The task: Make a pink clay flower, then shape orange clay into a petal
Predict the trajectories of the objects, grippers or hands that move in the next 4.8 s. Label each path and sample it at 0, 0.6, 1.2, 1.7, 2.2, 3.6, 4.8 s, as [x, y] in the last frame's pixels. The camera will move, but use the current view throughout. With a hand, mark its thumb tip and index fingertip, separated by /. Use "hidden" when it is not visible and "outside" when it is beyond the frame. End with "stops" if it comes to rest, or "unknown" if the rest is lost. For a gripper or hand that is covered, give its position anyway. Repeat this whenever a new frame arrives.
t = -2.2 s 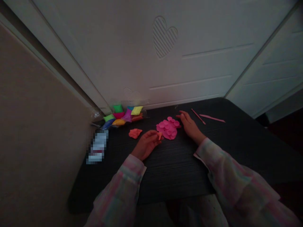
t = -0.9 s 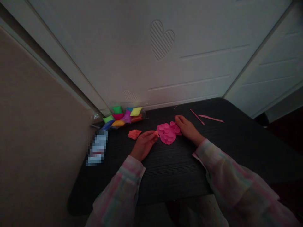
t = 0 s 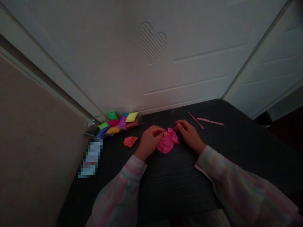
small orange clay piece: [165, 133] [171, 133] stops
left hand: [163, 135]/[167, 133] [171, 133]/[172, 133] [168, 132]/[168, 133] [169, 132]/[167, 133] [167, 133]/[170, 133] [171, 132]/[169, 133] [154, 133]/[157, 131]
right hand: [178, 125]/[175, 124] [177, 125]/[174, 128] [177, 125]/[174, 127] [177, 125]/[175, 128] [177, 125]/[175, 128] [176, 126]/[175, 129] [182, 120]/[180, 122]

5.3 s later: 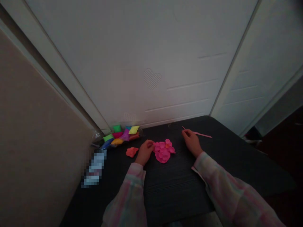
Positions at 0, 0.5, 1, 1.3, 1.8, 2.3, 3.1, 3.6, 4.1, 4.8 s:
pink clay flower: [164, 151] [156, 145] [151, 141] [154, 140] [162, 138] [180, 129] [207, 120] [209, 120] [211, 122] [211, 122]
small orange clay piece: [168, 146] [160, 138] [154, 134] [156, 132] [163, 130] [181, 124] hidden hidden hidden hidden
thin pink sculpting stick: [186, 131] [180, 136] [160, 155] [160, 155] [160, 155] [160, 155] [160, 155] [160, 155] [160, 155] [164, 150]
flat pink sculpting knife: [202, 135] [193, 135] [170, 147] [172, 146] [172, 146] [172, 146] [172, 146] [172, 146] [172, 146] [172, 139]
left hand: [155, 145]/[155, 144] [147, 141]/[149, 140] [143, 139]/[144, 133] [145, 139]/[147, 133] [149, 141]/[150, 139] [149, 142]/[152, 139] [148, 142]/[151, 139] [148, 142]/[151, 139] [149, 142]/[151, 140] [159, 153]/[160, 153]
right hand: [183, 131]/[181, 132] [184, 138]/[182, 135] [167, 149]/[163, 147] [163, 141]/[158, 141] [169, 138]/[166, 137] [186, 129]/[183, 129] [210, 119]/[205, 118] [212, 114]/[209, 114] unknown

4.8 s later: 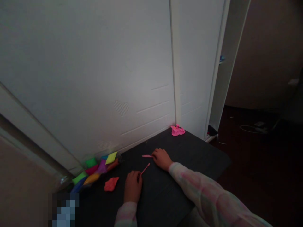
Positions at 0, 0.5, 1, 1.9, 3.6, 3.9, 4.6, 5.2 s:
orange clay lump: [111, 184] [111, 184] [116, 185] [127, 172] [140, 158] [133, 163] [128, 167] [124, 169]
thin pink sculpting stick: [144, 170] [144, 164] [146, 159] [142, 162] stops
left hand: [140, 176]/[142, 175] [141, 165]/[143, 165] [120, 182]/[114, 174] [124, 165]/[127, 172] [124, 166]/[128, 169] [134, 166]/[132, 160] [127, 167]/[124, 170] [122, 169]/[121, 165]
right hand: [154, 157]/[152, 158] [145, 164]/[145, 161] [149, 158]/[149, 158] [133, 164]/[130, 165] [134, 159]/[138, 164] [136, 156]/[133, 161] [129, 165]/[130, 165] [127, 176]/[127, 160]

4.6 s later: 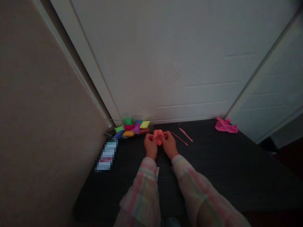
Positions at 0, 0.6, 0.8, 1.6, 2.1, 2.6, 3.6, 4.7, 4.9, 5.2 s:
orange clay lump: [159, 137] [154, 137] [156, 138] [161, 141] [160, 138] [159, 139] [162, 138] [168, 139] [159, 137] [162, 138]
left hand: [158, 136]/[155, 138] [153, 136]/[152, 133] [154, 138]/[155, 133] [161, 140]/[159, 138] [160, 138]/[158, 135] [158, 139]/[156, 140] [167, 147]/[165, 137] [164, 142]/[166, 142] [158, 139]/[160, 139] [162, 139]/[163, 140]
right hand: [160, 136]/[161, 136] [157, 144]/[159, 130] [156, 145]/[156, 132] [161, 141]/[164, 140] [162, 138]/[164, 137] [162, 141]/[162, 137] [163, 138]/[162, 134] [181, 129]/[176, 131] [182, 128]/[178, 129] [164, 137]/[164, 134]

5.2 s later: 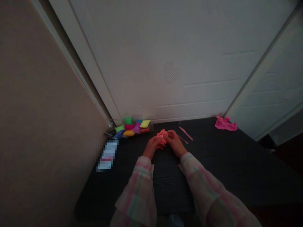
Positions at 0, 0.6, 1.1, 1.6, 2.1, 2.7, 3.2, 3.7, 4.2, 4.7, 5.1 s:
orange clay lump: [162, 137] [164, 139] [164, 135] [152, 136] [162, 139] [163, 140] [167, 138] [162, 135] [161, 137] [159, 140] [160, 141]
left hand: [162, 138]/[164, 139] [164, 140]/[164, 143] [160, 137]/[160, 137] [152, 135]/[152, 136] [158, 135]/[161, 137] [163, 139]/[163, 138] [164, 141]/[165, 137] [161, 138]/[160, 132] [163, 138]/[162, 134] [160, 141]/[162, 138] [161, 142]/[159, 135]
right hand: [164, 136]/[165, 133] [167, 134]/[165, 135] [169, 133]/[167, 132] [180, 128]/[176, 129] [163, 138]/[163, 133] [165, 136]/[164, 137] [172, 131]/[172, 131] [165, 136]/[168, 134] [166, 136]/[163, 131] [163, 136]/[158, 134] [162, 137]/[158, 134]

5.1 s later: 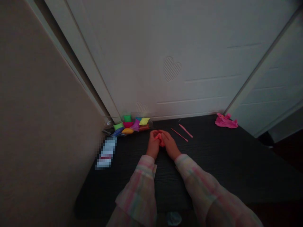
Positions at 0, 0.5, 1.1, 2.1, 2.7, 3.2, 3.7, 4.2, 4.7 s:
orange clay lump: [160, 139] [168, 139] [162, 135] [147, 137] [146, 137] [164, 131] [175, 133] [174, 133] [169, 133]
left hand: [160, 140]/[159, 132] [159, 134]/[159, 127] [155, 132]/[157, 127] [152, 130]/[149, 135] [152, 130]/[148, 137] [154, 131]/[160, 132] [152, 130]/[160, 134] [151, 131]/[156, 134] [154, 132]/[156, 132]
right hand: [162, 134]/[158, 132] [164, 131]/[166, 137] [170, 130]/[163, 131] [171, 130]/[169, 129] [169, 131]/[167, 132] [165, 135]/[164, 126] [170, 130]/[170, 131] [166, 131]/[172, 136] [167, 130]/[167, 131]

